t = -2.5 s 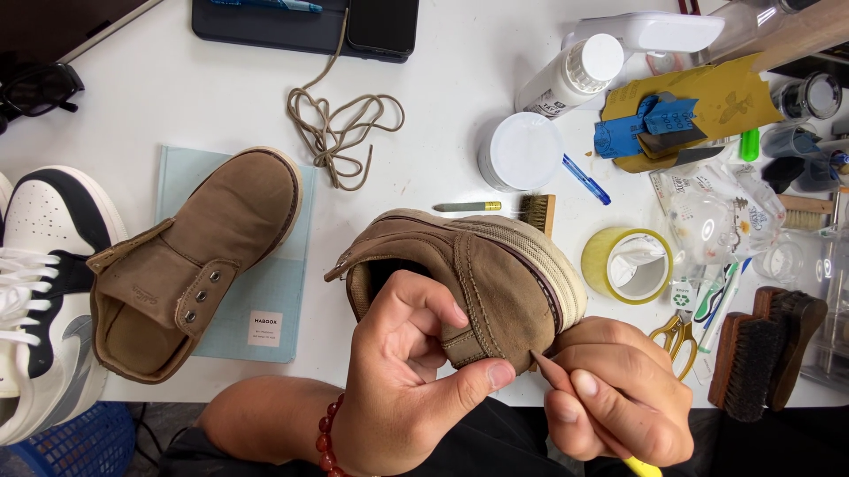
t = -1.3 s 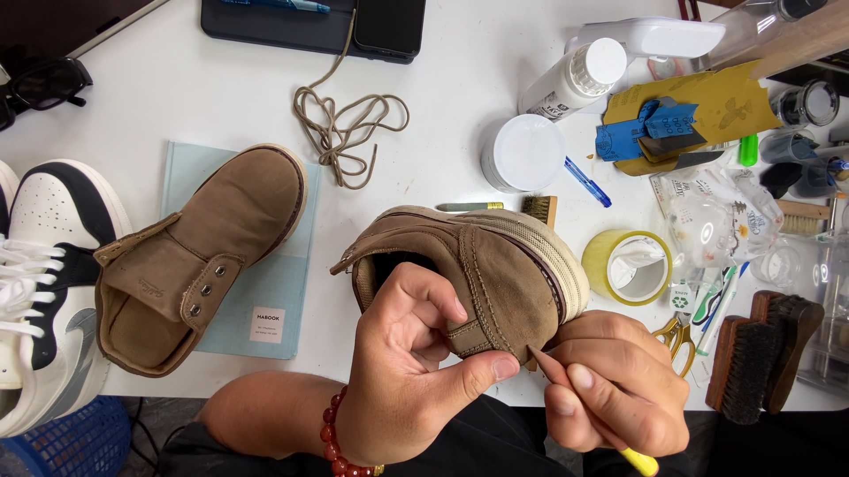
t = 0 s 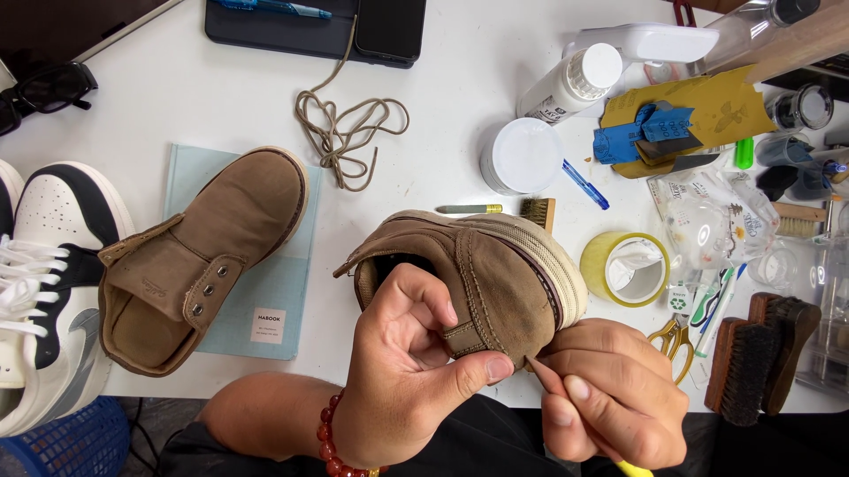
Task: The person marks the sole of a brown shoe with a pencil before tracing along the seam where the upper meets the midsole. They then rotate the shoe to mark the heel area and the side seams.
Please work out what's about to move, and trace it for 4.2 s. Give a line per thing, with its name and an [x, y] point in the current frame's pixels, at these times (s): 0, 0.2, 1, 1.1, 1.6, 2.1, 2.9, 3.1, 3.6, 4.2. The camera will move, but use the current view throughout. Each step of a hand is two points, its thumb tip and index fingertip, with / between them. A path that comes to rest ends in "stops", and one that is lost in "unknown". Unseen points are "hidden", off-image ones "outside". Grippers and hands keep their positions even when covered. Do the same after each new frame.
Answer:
left hand: [498, 363]/[449, 314] [498, 360]/[449, 312] [497, 357]/[447, 312] [495, 355]/[447, 312] [498, 354]/[447, 312] [498, 352]/[448, 311] [501, 361]/[467, 299] [497, 364]/[465, 285] [492, 363]/[456, 273] [499, 364]/[457, 271]
right hand: [553, 389]/[585, 382] [553, 382]/[584, 379] [548, 382]/[583, 378] [548, 379]/[586, 378] [547, 376]/[584, 374] [551, 376]/[584, 374] [546, 372]/[579, 367] [545, 376]/[577, 371] stops

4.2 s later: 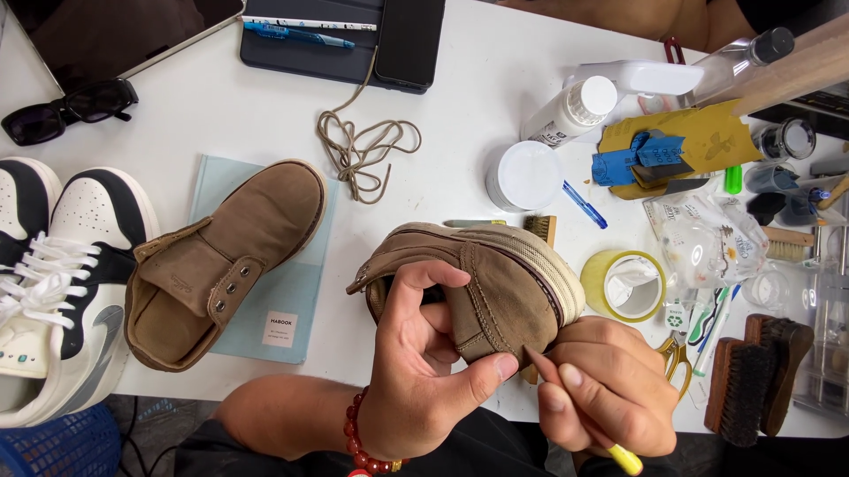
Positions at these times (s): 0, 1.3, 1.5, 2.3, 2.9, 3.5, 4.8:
brown suede shoe: [478, 277] [473, 281] [472, 283] [468, 287] stops
reddish-brown pencil with yellow end: [581, 408] [583, 404] [615, 408] [597, 405] [601, 399] [597, 403] [584, 407]
left hand: [501, 363]/[462, 276] [494, 354]/[439, 315] [493, 354]/[440, 317] [504, 372]/[452, 334] stops
right hand: [542, 376]/[571, 368] [544, 369]/[574, 360] [577, 383]/[606, 362] [561, 369]/[586, 357] [564, 364]/[588, 354] [558, 369]/[582, 354] [546, 369]/[569, 357]

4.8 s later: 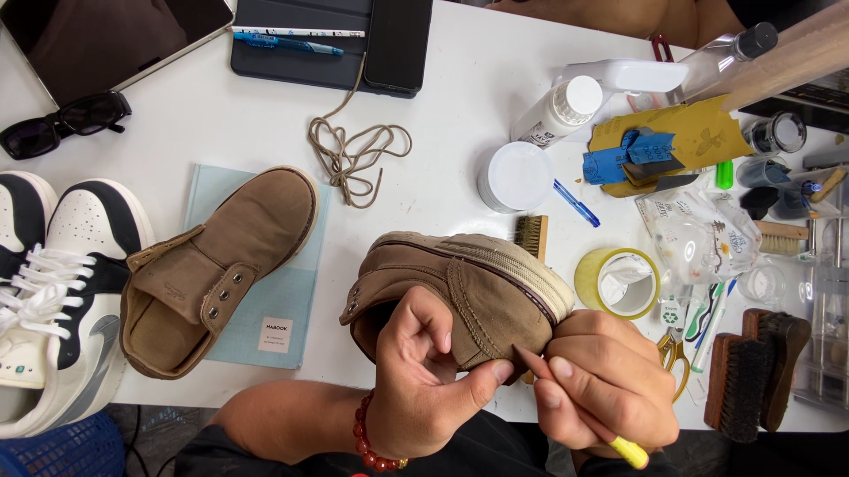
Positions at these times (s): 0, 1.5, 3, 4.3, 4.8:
brown suede shoe: [462, 291] [452, 276] [455, 279] [453, 275] [454, 282]
reddish-brown pencil with yellow end: [578, 405] [591, 355] [566, 370] [558, 360] [568, 358]
left hand: [500, 369]/[447, 340] [484, 337]/[435, 316] [499, 352]/[446, 335] [491, 344]/[438, 326] [491, 345]/[440, 330]
right hand: [540, 368]/[563, 356] [593, 382]/[599, 349] [549, 357]/[577, 356] [550, 348]/[578, 345] [553, 346]/[580, 349]

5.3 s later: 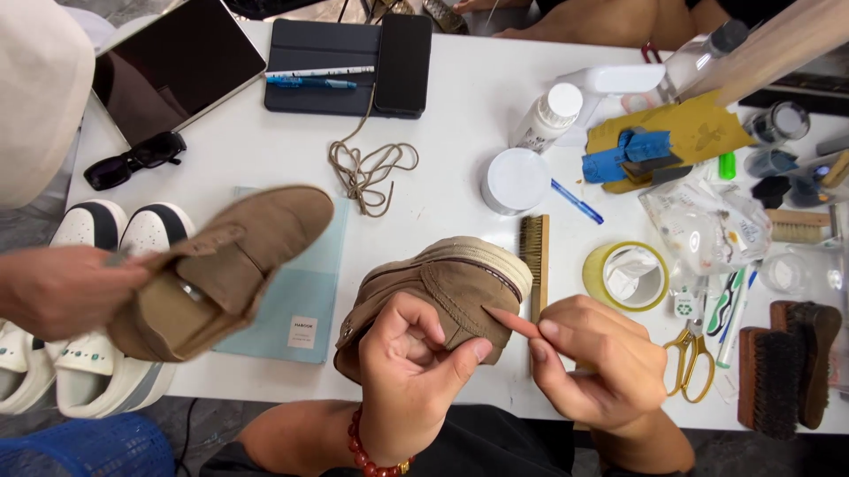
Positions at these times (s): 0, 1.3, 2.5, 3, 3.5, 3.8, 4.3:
brown suede shoe: [438, 291] [344, 306] [366, 289] stops
reddish-brown pencil with yellow end: [531, 330] [481, 314] [488, 308] [487, 307] [488, 313] [493, 311] [486, 314]
left hand: [480, 349]/[438, 338] [448, 322]/[423, 329] [446, 326]/[410, 330] [449, 327]/[412, 333] [452, 324]/[419, 329] [454, 323]/[421, 326] [456, 322]/[426, 325]
right hand: [536, 325]/[549, 321] [471, 310]/[478, 307] [479, 304]/[486, 301] [479, 303]/[487, 298] [480, 306]/[489, 303] stops

